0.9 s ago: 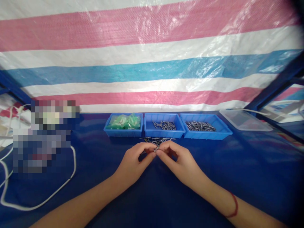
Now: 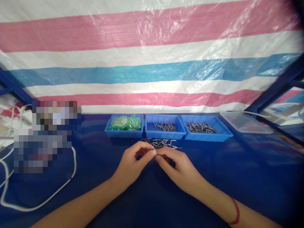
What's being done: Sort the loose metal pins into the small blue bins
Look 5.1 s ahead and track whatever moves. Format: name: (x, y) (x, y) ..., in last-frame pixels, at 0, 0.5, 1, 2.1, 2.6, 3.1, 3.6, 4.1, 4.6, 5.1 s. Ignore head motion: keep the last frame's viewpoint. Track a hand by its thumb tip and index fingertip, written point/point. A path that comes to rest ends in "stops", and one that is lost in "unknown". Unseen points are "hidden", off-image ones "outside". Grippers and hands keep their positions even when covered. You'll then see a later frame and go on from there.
silver metal pin: hidden hidden hidden hidden (157, 152) (157, 153) (156, 150) (198, 126) hidden hidden
left hand: (153, 153)/(153, 150) (154, 153)/(155, 152) (152, 151)/(154, 149) (150, 150)/(151, 149) (156, 155)/(159, 156) (158, 157)/(156, 157) (154, 152)/(153, 152) (154, 160)/(155, 150) (151, 152)/(153, 152) (154, 153)/(156, 149)
right hand: (158, 158)/(155, 163) (158, 157)/(156, 162) (160, 153)/(160, 154) (162, 154)/(160, 149) (161, 152)/(160, 155) (161, 153)/(161, 157) (162, 152)/(159, 154) (199, 126)/(201, 127) (172, 142)/(172, 143) (157, 161)/(153, 158)

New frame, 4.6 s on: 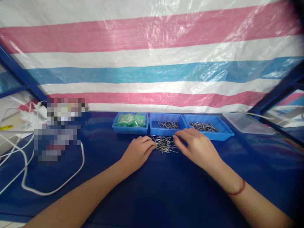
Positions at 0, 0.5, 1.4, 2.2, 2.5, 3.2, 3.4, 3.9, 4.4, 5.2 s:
silver metal pin: hidden (161, 145) (161, 145) (161, 144) (179, 126) hidden hidden hidden hidden hidden
left hand: (155, 147)/(157, 147) (159, 147)/(161, 144) (160, 149)/(163, 148) (159, 146)/(158, 147) (157, 151)/(155, 140) (144, 159)/(143, 157) (143, 156)/(144, 158) (144, 152)/(145, 155) (160, 154)/(162, 156) (161, 149)/(160, 150)
right hand: (176, 138)/(175, 139) (161, 154)/(158, 151) (166, 146)/(164, 147) (165, 146)/(164, 147) (185, 130)/(183, 132) (179, 135)/(177, 136) (170, 145)/(168, 147) (165, 150)/(164, 153) (158, 161)/(156, 165) (159, 155)/(159, 160)

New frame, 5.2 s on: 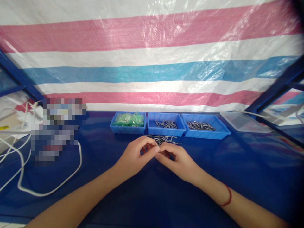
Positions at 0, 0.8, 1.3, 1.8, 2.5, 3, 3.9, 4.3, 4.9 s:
silver metal pin: (158, 150) (193, 119) hidden hidden hidden hidden hidden hidden hidden
silver metal pin: hidden hidden hidden hidden (158, 146) (157, 146) (157, 145) (160, 144) (194, 121)
left hand: (157, 148)/(157, 150) (155, 151)/(158, 143) (153, 152)/(157, 152) (152, 148)/(157, 145) (156, 147)/(159, 144) (157, 146)/(156, 145) (155, 144)/(155, 143) (155, 145)/(156, 145) (159, 159)/(163, 147)
right hand: (156, 155)/(156, 159) (195, 119)/(194, 121) (200, 120)/(201, 119) (165, 144)/(162, 143) (160, 149)/(159, 154) (157, 150)/(157, 154) (159, 149)/(161, 151) (162, 147)/(164, 149) (195, 121)/(196, 119)

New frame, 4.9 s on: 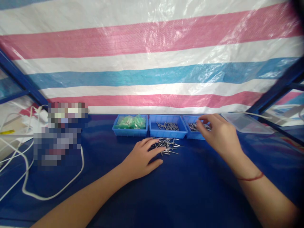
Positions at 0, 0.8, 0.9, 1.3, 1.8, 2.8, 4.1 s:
silver metal pin: hidden hidden hidden (159, 152) (159, 153) (160, 149) (195, 123)
left hand: (162, 161)/(166, 150) (154, 148)/(159, 147) (154, 148)/(158, 145) (152, 149)/(154, 148) (159, 149)/(159, 145) (160, 149)/(160, 149) (158, 154)/(158, 152)
right hand: (198, 123)/(198, 121) (166, 152)/(161, 152) (165, 153)/(161, 153) (164, 155)/(161, 158) (158, 161)/(158, 163) (160, 153)/(160, 157) (199, 121)/(199, 120)

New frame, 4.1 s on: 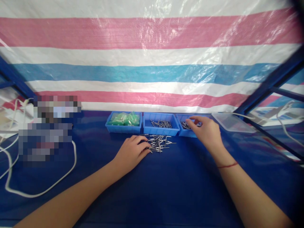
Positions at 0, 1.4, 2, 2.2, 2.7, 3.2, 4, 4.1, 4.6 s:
silver metal pin: hidden (153, 144) (151, 142) (169, 126) hidden hidden hidden hidden hidden
left hand: (150, 150)/(150, 149) (153, 150)/(155, 149) (151, 146)/(152, 141) (152, 152)/(152, 141) (149, 150)/(149, 150) (148, 143)/(149, 144) (150, 142)/(147, 141) (150, 141)/(148, 142) (151, 143)/(151, 142)
right hand: (190, 119)/(190, 119) (155, 144)/(156, 147) (159, 143)/(155, 144) (174, 129)/(171, 130) (179, 127)/(180, 123) (151, 154)/(151, 149) (153, 148)/(153, 150) stops

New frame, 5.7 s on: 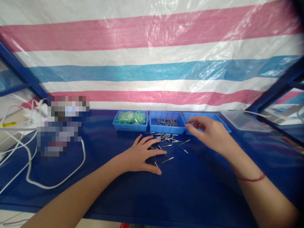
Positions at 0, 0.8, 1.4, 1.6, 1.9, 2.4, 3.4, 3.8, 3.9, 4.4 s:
silver metal pin: hidden hidden hidden hidden hidden hidden hidden hidden (159, 147) (159, 141)
left hand: (160, 176)/(167, 153) (162, 156)/(163, 153) (161, 150)/(161, 149) (160, 146)/(159, 145) (159, 143)/(158, 143) (158, 142)/(159, 142) (160, 155)/(158, 152) (158, 150)/(158, 149) (159, 148)/(159, 149) (157, 141)/(157, 141)
right hand: (188, 128)/(187, 125) (166, 153)/(162, 153) (164, 150)/(164, 153) (163, 147)/(162, 150) (162, 146)/(161, 149) (161, 147)/(161, 149) (195, 121)/(195, 118) (164, 145)/(163, 144) (161, 149)/(160, 147) (163, 143)/(161, 144)

